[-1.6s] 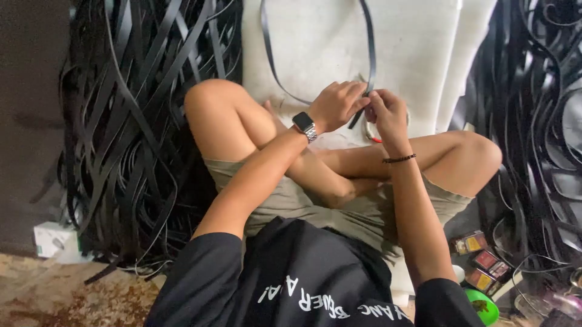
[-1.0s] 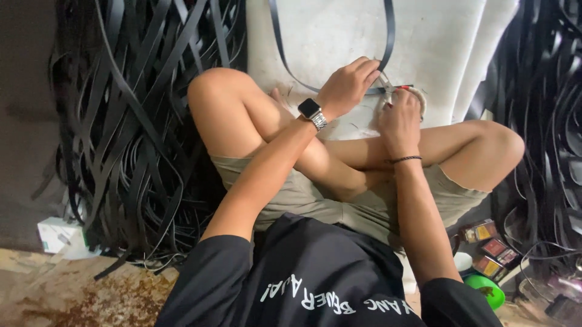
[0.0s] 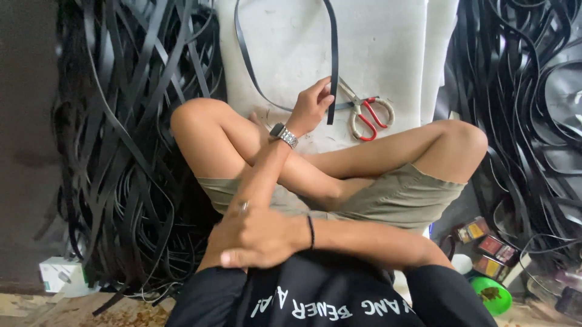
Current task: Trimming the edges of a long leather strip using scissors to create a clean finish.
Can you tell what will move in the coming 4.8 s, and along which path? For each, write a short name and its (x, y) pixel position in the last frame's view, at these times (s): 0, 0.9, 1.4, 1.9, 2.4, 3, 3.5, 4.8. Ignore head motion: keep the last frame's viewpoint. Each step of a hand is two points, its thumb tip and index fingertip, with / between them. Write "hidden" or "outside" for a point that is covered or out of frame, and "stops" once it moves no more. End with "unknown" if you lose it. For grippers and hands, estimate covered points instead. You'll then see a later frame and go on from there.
long black leather strip: (333, 32) outside (290, 31) (268, 30) (253, 37) (247, 38) (246, 36) (263, 35)
scissors with red and white handles: (363, 110) (363, 110) (359, 103) (372, 101) (345, 177) (344, 178) (345, 177) (352, 169)
left hand: (331, 95)/(332, 79) (337, 137)/(332, 110) (317, 142)/(311, 114) (304, 135)/(288, 104) (306, 143)/(282, 105) (305, 147)/(279, 109) (309, 150)/(284, 113) (310, 148)/(293, 110)
right hand: (216, 265)/(254, 253) (347, 144)/(337, 151) (360, 119)/(372, 100) (364, 111)/(374, 88) (326, 185)/(333, 162) (326, 178)/(337, 169) (331, 177)/(342, 173) (330, 173)/(340, 176)

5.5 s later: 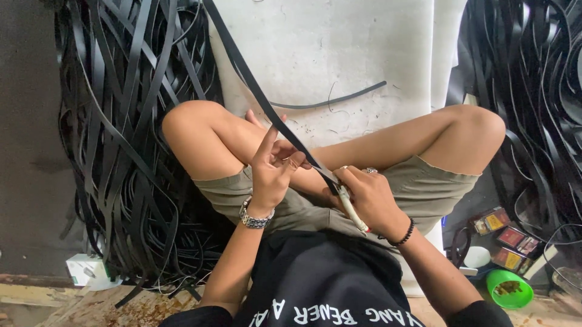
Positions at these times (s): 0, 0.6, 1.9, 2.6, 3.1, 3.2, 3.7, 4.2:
long black leather strip: (232, 49) (228, 50) (255, 51) (258, 53) (244, 56) (244, 57) (254, 60) (257, 62)
scissors with red and white handles: (343, 193) (341, 195) (343, 186) (350, 185) (342, 190) (340, 189) (340, 187) (354, 178)
left hand: (302, 154)/(281, 116) (295, 153)/(270, 114) (321, 166)/(302, 126) (317, 167)/(306, 130) (305, 156)/(288, 119) (310, 159)/(292, 122) (319, 166)/(301, 129) (320, 169)/(305, 131)
right hand: (330, 192)/(334, 178) (332, 201)/(331, 187) (342, 183)/(347, 182) (334, 188)/(341, 191) (331, 191)/(337, 178) (334, 189)/(336, 177) (334, 183)/(341, 180) (339, 178)/(342, 184)

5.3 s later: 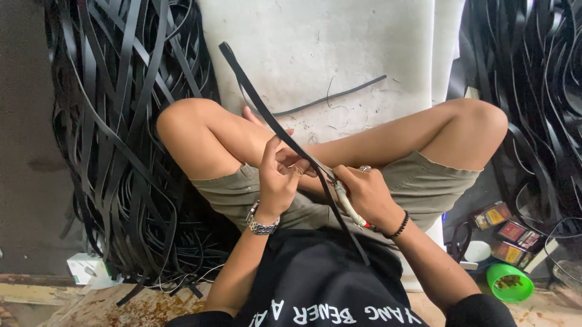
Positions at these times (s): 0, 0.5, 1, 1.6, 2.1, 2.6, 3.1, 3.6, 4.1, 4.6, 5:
long black leather strip: (240, 73) (255, 76) (253, 81) (251, 92) (262, 97) (264, 103) (275, 117) (273, 134) (285, 138) (294, 146) (302, 151)
scissors with red and white handles: (338, 187) (338, 186) (348, 187) (338, 186) (339, 184) (351, 177) (349, 186) (362, 196) (339, 187) (340, 185) (351, 179)
left hand: (305, 160)/(288, 129) (314, 169)/(300, 138) (304, 155)/(292, 125) (302, 155)/(285, 125) (314, 166)/(299, 135) (316, 169)/(300, 137) (296, 148)/(283, 118) (286, 149)/(269, 120) (305, 161)/(291, 133) (315, 168)/(301, 136) (317, 171)/(305, 139)
right hand: (331, 190)/(341, 184) (340, 178)/(340, 182) (333, 191)/(341, 193) (332, 189)/(338, 180) (332, 179)/(345, 183) (334, 180)/(345, 188) (331, 190)/(339, 193) (356, 196)/(360, 191) (343, 180)/(341, 184) (342, 175)/(344, 183) (334, 181)/(347, 194)

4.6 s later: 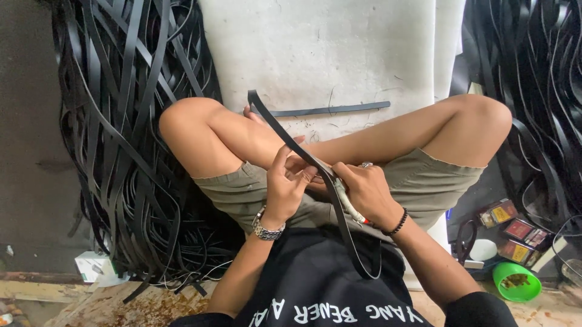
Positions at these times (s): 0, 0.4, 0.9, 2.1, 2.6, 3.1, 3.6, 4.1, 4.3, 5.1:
long black leather strip: (293, 145) (300, 151) (306, 161) (316, 171) (318, 175) (324, 180) (325, 181) (327, 181) (328, 183) (330, 187)
scissors with red and white handles: (338, 184) (349, 178) (352, 188) (350, 175) (358, 177) (339, 186) (338, 187) (349, 186) (349, 190) (340, 188)
left hand: (314, 167)/(299, 136) (316, 170)/(304, 138) (294, 154)/(281, 122) (312, 170)/(294, 135) (292, 154)/(276, 123) (307, 163)/(290, 136) (313, 169)/(295, 141) (314, 170)/(297, 139) (301, 162)/(289, 132) (304, 161)/(289, 137)
right hand: (341, 175)/(343, 183) (332, 180)/(345, 194) (340, 182)/(344, 178) (335, 178)/(345, 194) (344, 179)/(347, 183) (340, 176)/(342, 184) (343, 176)/(344, 185) (330, 188)/(343, 196) (332, 192)/(346, 199) (347, 176)/(343, 186)

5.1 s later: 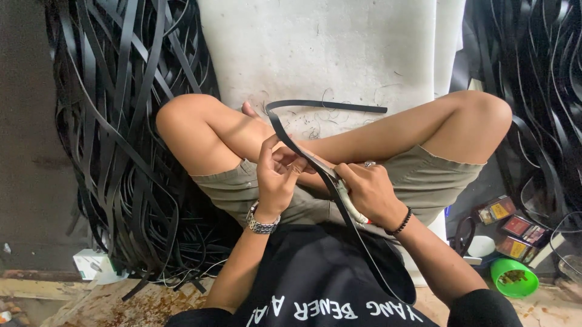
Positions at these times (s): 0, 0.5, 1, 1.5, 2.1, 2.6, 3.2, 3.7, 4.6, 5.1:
long black leather strip: (329, 184) (331, 184) (332, 186) (335, 185) (337, 186) (340, 187) (399, 164) (405, 179) (378, 159) (343, 194)
scissors with red and white handles: (339, 185) (338, 183) (341, 152) (322, 162) (343, 163) (358, 195) (361, 158) (370, 156) (369, 164) (360, 179)
left hand: (304, 159)/(288, 134) (309, 164)/(292, 136) (323, 166)/(328, 166) (307, 152)/(310, 152) (302, 145)/(307, 145) (305, 149)/(302, 131) (307, 157)/(314, 152) (323, 182)/(330, 167) (314, 119)/(327, 127) (303, 141)/(313, 146)
right hand: (347, 173)/(343, 183) (344, 171)/(344, 182) (344, 162)/(349, 140) (341, 171)/(328, 162) (334, 173)/(337, 142) (337, 193)/(336, 183) (374, 144)/(344, 152) (373, 143)/(356, 148) (353, 162)/(350, 153) (367, 177)/(343, 173)

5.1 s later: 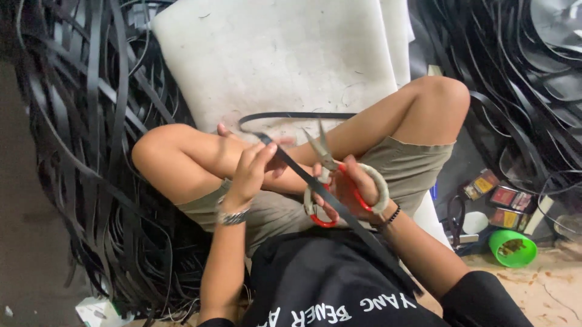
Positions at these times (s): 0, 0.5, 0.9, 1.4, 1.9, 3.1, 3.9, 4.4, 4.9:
long black leather strip: (323, 192) (364, 197) (380, 196) (364, 200) (324, 189) (320, 202) (330, 202) (329, 202) (317, 204)
scissors with red and white handles: (335, 174) (352, 163) (367, 156) (356, 163) (338, 191) (327, 192) (335, 188) (338, 190) (326, 195)
left hand: (275, 148)/(287, 151) (200, 248)/(202, 239) (80, 272)/(82, 251) (298, 181)/(303, 183) (286, 158)/(284, 152) (293, 171)/(274, 152) (304, 177)/(287, 154) (275, 159)/(254, 136) (283, 165)/(262, 144)
right hand: (340, 171)/(318, 171) (341, 178)/(338, 162) (353, 167)/(350, 149) (340, 178)/(339, 159) (324, 198)/(323, 184) (323, 193)/(326, 187) (315, 189)/(326, 192) (322, 187)/(323, 174) (319, 192)/(318, 182)

